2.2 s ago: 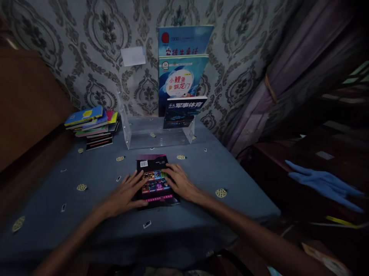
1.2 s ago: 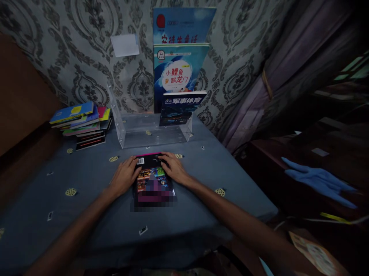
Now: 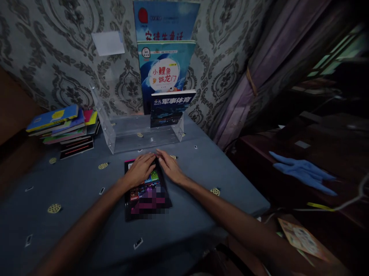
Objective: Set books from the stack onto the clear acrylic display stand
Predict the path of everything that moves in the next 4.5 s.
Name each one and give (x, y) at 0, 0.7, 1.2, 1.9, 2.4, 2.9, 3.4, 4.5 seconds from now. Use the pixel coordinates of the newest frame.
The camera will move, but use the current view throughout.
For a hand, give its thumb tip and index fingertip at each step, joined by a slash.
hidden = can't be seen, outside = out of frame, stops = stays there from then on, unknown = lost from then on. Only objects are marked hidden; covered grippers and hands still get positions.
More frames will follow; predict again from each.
left hand: (154, 165)/(157, 157) (155, 165)/(157, 157) (155, 166)/(157, 157) (155, 166)/(158, 157) (156, 166)/(157, 157) (156, 167)/(158, 157) (156, 167)/(159, 159) (158, 177)/(163, 170)
right hand: (159, 158)/(154, 149) (159, 158)/(154, 149) (159, 159)/(154, 150) (160, 159)/(155, 151) (160, 161)/(153, 154) stops

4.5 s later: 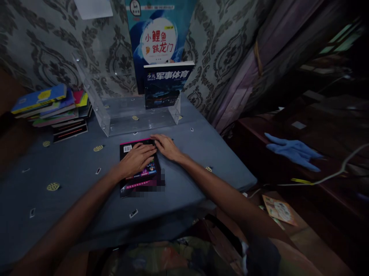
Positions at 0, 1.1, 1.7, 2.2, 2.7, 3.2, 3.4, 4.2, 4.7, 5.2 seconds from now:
left hand: (154, 157)/(158, 152) (159, 196)/(167, 186) (150, 152)/(152, 144) (126, 152)/(130, 144) (116, 174)/(124, 162) (110, 211)/(124, 196) (115, 213)/(128, 197) (162, 206)/(167, 187) (137, 172)/(143, 160) (131, 153)/(134, 144)
right hand: (155, 141)/(147, 137) (156, 142)/(147, 138) (156, 142)/(149, 135) (155, 144)/(148, 138) (155, 145)/(148, 139) (154, 145)/(148, 139) (154, 145)/(147, 139) (153, 150)/(146, 145) (145, 165)/(135, 156) (144, 149)/(140, 141)

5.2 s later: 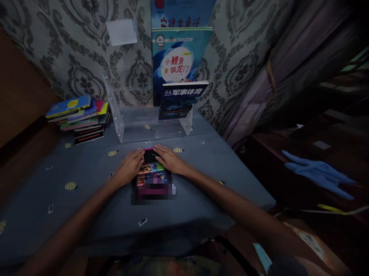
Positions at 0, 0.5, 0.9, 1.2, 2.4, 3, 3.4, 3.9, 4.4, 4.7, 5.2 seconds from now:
left hand: (143, 160)/(146, 152) (144, 189)/(148, 175) (146, 204)/(153, 188) (132, 167)/(136, 158) (136, 161)/(139, 152) (156, 160)/(158, 150) (163, 166)/(168, 157) (167, 189)/(174, 178) (166, 209)/(176, 193) (147, 167)/(153, 158) (136, 152)/(141, 145)
right hand: (155, 157)/(151, 149) (162, 183)/(156, 170) (164, 197)/(154, 188) (152, 185)/(144, 177) (162, 152)/(156, 147) (165, 143)/(158, 142) (165, 144)/(158, 143) (163, 149)/(156, 146) (162, 152)/(156, 147) (162, 153)/(155, 148) (141, 163)/(135, 158)

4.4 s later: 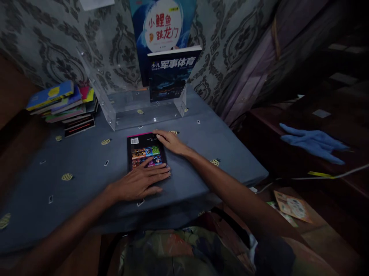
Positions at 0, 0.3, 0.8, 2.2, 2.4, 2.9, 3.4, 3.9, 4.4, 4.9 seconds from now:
magenta and black book with purple burst cover: (146, 156) (147, 157) (147, 156) (148, 157) (147, 157) (157, 185) (148, 140) (149, 153) stops
left hand: (161, 189)/(172, 174) (141, 152)/(147, 143) (128, 138)/(133, 131) (132, 142)/(136, 134) (133, 142)/(135, 135) (139, 173)/(144, 158) (124, 150)/(138, 146) (130, 154)/(130, 148) (138, 148)/(136, 139) (156, 139)/(156, 130)
right hand: (156, 135)/(149, 132) (155, 136)/(148, 133) (135, 149)/(129, 144) (169, 188)/(155, 176) (166, 188)/(155, 169) (182, 206)/(165, 199) (164, 144)/(162, 143) (162, 150)/(159, 141) (161, 151)/(157, 147) (162, 151)/(157, 148)

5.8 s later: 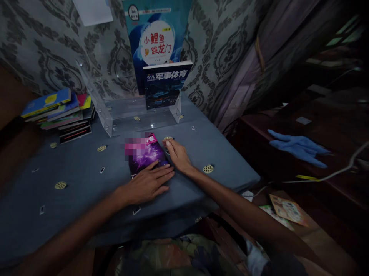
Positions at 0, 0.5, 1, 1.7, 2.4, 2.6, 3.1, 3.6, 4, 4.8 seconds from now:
left hand: (170, 188)/(178, 175) (134, 158)/(136, 146) (140, 209)/(147, 188) (141, 209)/(146, 188) (140, 210)/(145, 188) (140, 210)/(146, 188) (156, 210)/(159, 185) (135, 177)/(137, 160) (153, 148)/(151, 136) (157, 191)/(159, 165)
right hand: (166, 141)/(160, 144) (159, 149)/(154, 151) (154, 158)/(150, 158) (124, 160)/(122, 150) (152, 157)/(148, 145) (160, 174)/(154, 157) (162, 207)/(152, 184) (167, 203)/(157, 184) (166, 203)/(158, 184) (167, 197)/(157, 184)

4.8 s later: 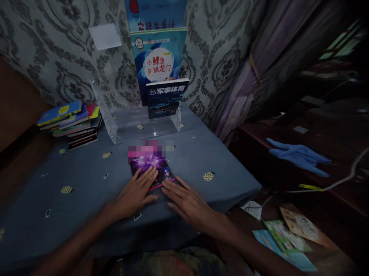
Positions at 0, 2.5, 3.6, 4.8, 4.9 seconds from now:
magenta and black book with purple burst cover: (150, 166) (165, 84) (166, 96) stops
left hand: (158, 197)/(160, 172) (137, 69)/(141, 63) unknown
right hand: (167, 204)/(158, 190) (189, 80)/(184, 77) (183, 101)/(180, 96) (175, 101)/(178, 84) (175, 101)/(177, 86)

